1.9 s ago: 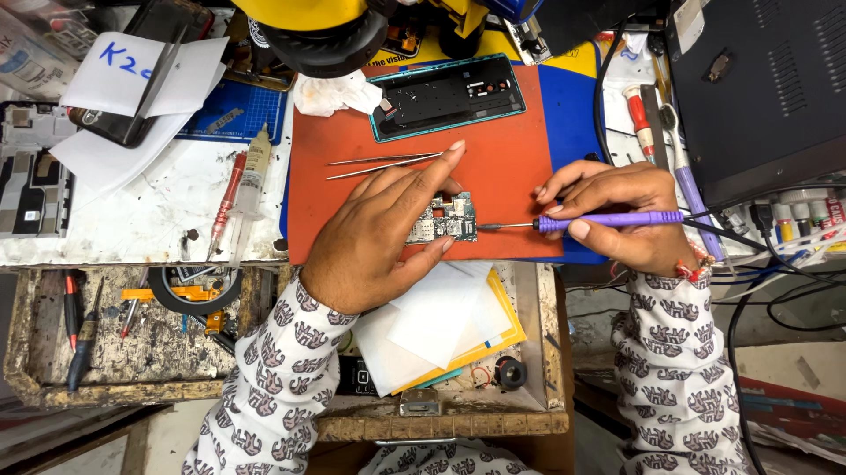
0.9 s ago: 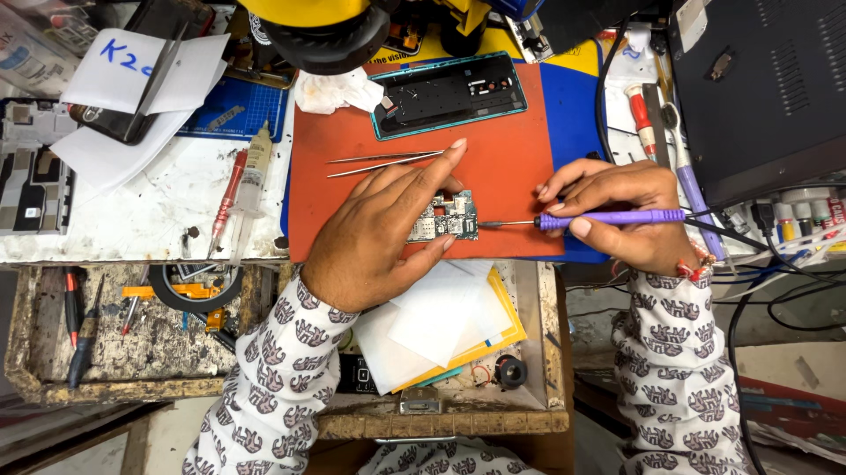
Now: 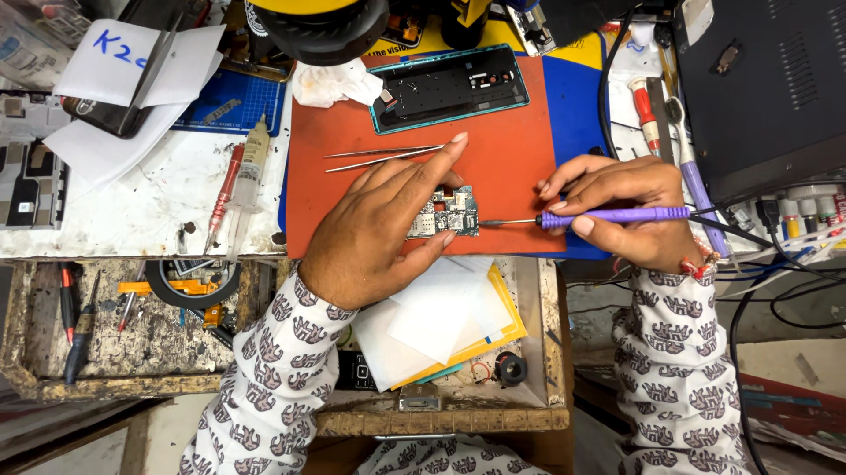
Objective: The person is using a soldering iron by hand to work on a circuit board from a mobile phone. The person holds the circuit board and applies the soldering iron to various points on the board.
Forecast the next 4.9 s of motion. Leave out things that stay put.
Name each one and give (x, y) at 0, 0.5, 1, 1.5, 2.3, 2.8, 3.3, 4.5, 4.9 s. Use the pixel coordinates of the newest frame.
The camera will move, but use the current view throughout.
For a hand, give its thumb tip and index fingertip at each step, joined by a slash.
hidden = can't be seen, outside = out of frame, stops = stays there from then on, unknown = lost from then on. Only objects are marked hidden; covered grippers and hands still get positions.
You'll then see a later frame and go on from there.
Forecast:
purple-handled soldering iron: (586, 218) (584, 214) (588, 224) (593, 219) (587, 214) (584, 212) (590, 214) (577, 267) (551, 289)
left hand: (449, 241)/(458, 132) (447, 242)/(456, 133) (456, 245)/(469, 127) (457, 241)/(466, 122) (450, 237)/(451, 127) (448, 240)/(447, 127) (451, 241)/(450, 129) (437, 236)/(450, 127) (431, 238)/(455, 136)
right hand: (573, 224)/(561, 209) (576, 218)/(562, 207) (584, 230)/(569, 219) (586, 229)/(569, 215) (578, 217)/(565, 205) (576, 213)/(562, 202) (581, 215)/(566, 206) (568, 252)/(566, 227) (532, 267)/(536, 245)

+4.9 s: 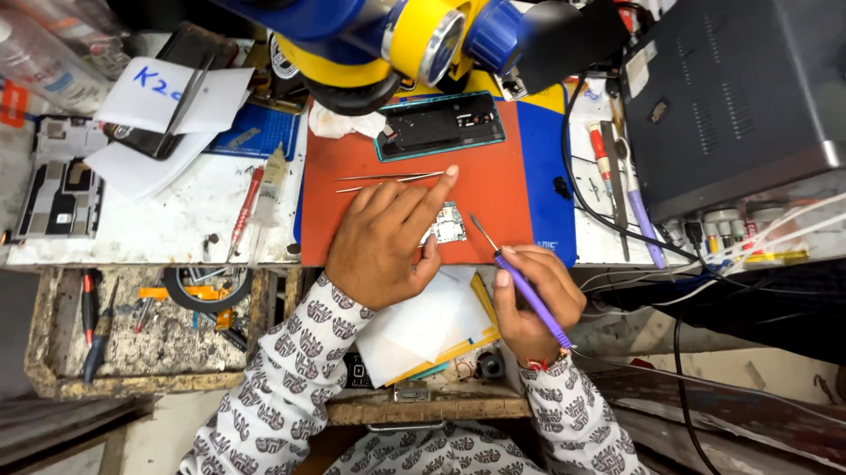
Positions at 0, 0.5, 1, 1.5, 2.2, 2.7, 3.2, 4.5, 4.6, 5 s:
purple-handled soldering iron: (521, 282) (519, 276) (521, 276) (505, 281) (497, 285) stops
right hand: (506, 266)/(510, 248) (503, 265)/(511, 249) (511, 267)/(513, 245) (498, 272)/(503, 251) (486, 275)/(484, 254) (481, 275)/(479, 256) stops

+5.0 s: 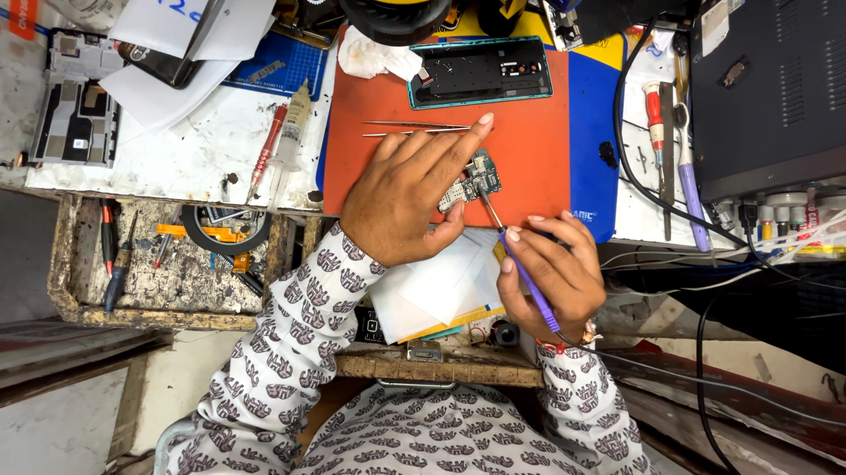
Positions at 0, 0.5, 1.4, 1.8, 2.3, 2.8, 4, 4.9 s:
right hand: (512, 255)/(510, 232) (512, 255)/(510, 232) (510, 254)/(510, 231) (510, 254)/(509, 230) (508, 256)/(505, 232) (510, 253)/(510, 229) (509, 255)/(508, 233) (520, 257)/(525, 241)

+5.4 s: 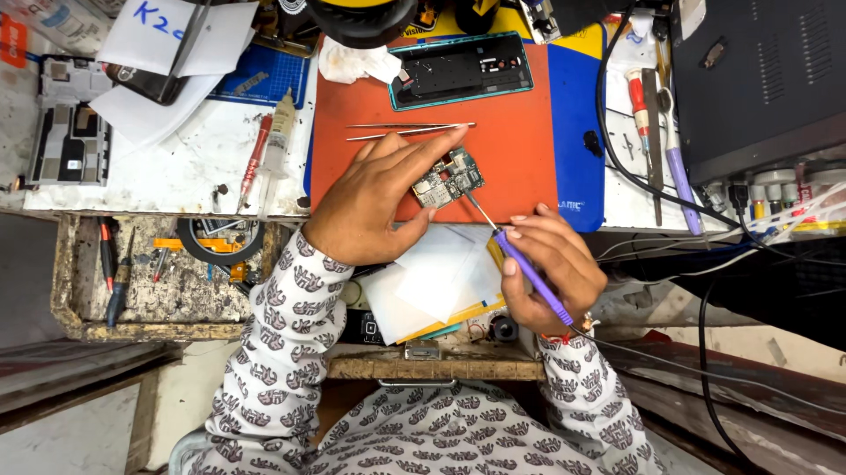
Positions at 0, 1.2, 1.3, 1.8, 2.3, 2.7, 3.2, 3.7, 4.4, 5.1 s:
phone circuit board: (447, 179) (453, 178) (454, 178) (453, 176) (452, 178) (451, 178) (451, 179) (452, 180) (467, 184) (466, 184)
left hand: (430, 219)/(462, 121) (439, 219)/(463, 120) (438, 219)/(462, 121) (440, 219)/(461, 119) (439, 219)/(461, 117) (438, 221)/(459, 118) (437, 219)/(460, 118) (438, 220)/(461, 119) (449, 224)/(475, 122) (448, 224)/(476, 116)
right hand: (513, 252)/(514, 232) (506, 253)/(505, 233) (506, 252)/(504, 232) (504, 252)/(503, 232) (507, 253)/(504, 233) (506, 253)/(505, 233) (505, 254)/(504, 234) (505, 256)/(503, 236) (518, 268)/(518, 244) (520, 271)/(521, 247)

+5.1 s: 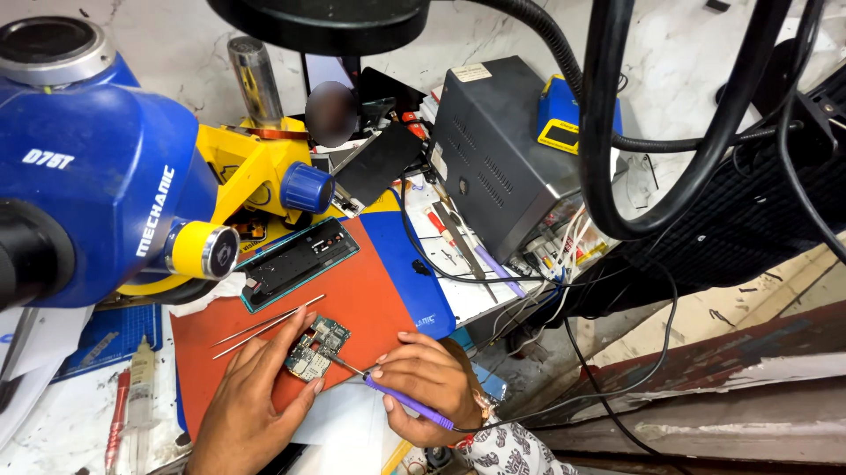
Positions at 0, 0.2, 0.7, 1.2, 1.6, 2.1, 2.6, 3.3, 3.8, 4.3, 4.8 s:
purple-handled soldering iron: (393, 393) (391, 392) (393, 397) (397, 395) (400, 386) (385, 386) (376, 383) stops
phone circuit board: (317, 348) (318, 350) (313, 354) (307, 357) (304, 360) (295, 364) (290, 358) (287, 358) (286, 360) stops
left hand: (319, 387)/(300, 298) (318, 389)/(301, 303) (315, 394)/(298, 303) (307, 394)/(303, 305) (303, 408)/(295, 304) (325, 408)/(271, 305) (324, 398)/(274, 301) (323, 399)/(265, 299) stops
right hand: (390, 395)/(378, 376) (389, 396)/(378, 378) (390, 397)/(378, 377) (394, 399)/(385, 377) (399, 386)/(392, 365) (379, 387)/(374, 368) (368, 383)/(361, 366) stops

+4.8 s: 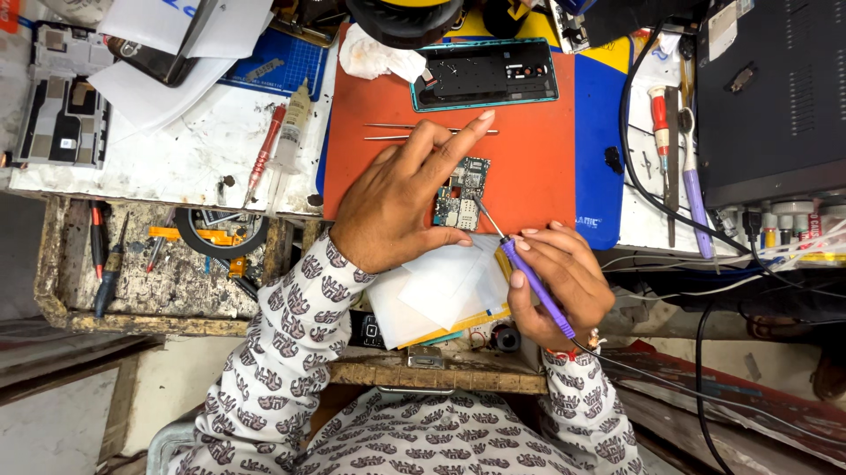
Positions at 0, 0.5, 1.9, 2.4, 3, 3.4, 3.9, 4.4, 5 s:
purple-handled soldering iron: (525, 269) (554, 266) (532, 266) (527, 268) (522, 267) (522, 267) (538, 281) (577, 271) (578, 274)
phone circuit board: (460, 193) (464, 192) (468, 190) (471, 188) (468, 188) (468, 190) (480, 194) (488, 199) (488, 196)
left hand: (468, 253)/(485, 113) (471, 253)/(486, 112) (474, 242)/(494, 124) (473, 238)/(492, 118) (473, 240)/(496, 122) (471, 239)/(496, 121) (478, 238)/(502, 121) (489, 241)/(497, 129) (494, 234)/(491, 127)
right hand: (516, 264)/(521, 244) (553, 263)/(558, 239) (526, 267)/(535, 242) (519, 266)/(523, 247) (516, 266)/(520, 247) (518, 267)/(520, 247) (533, 272)/(534, 249) (573, 283)/(566, 248) (582, 283)/(571, 259)

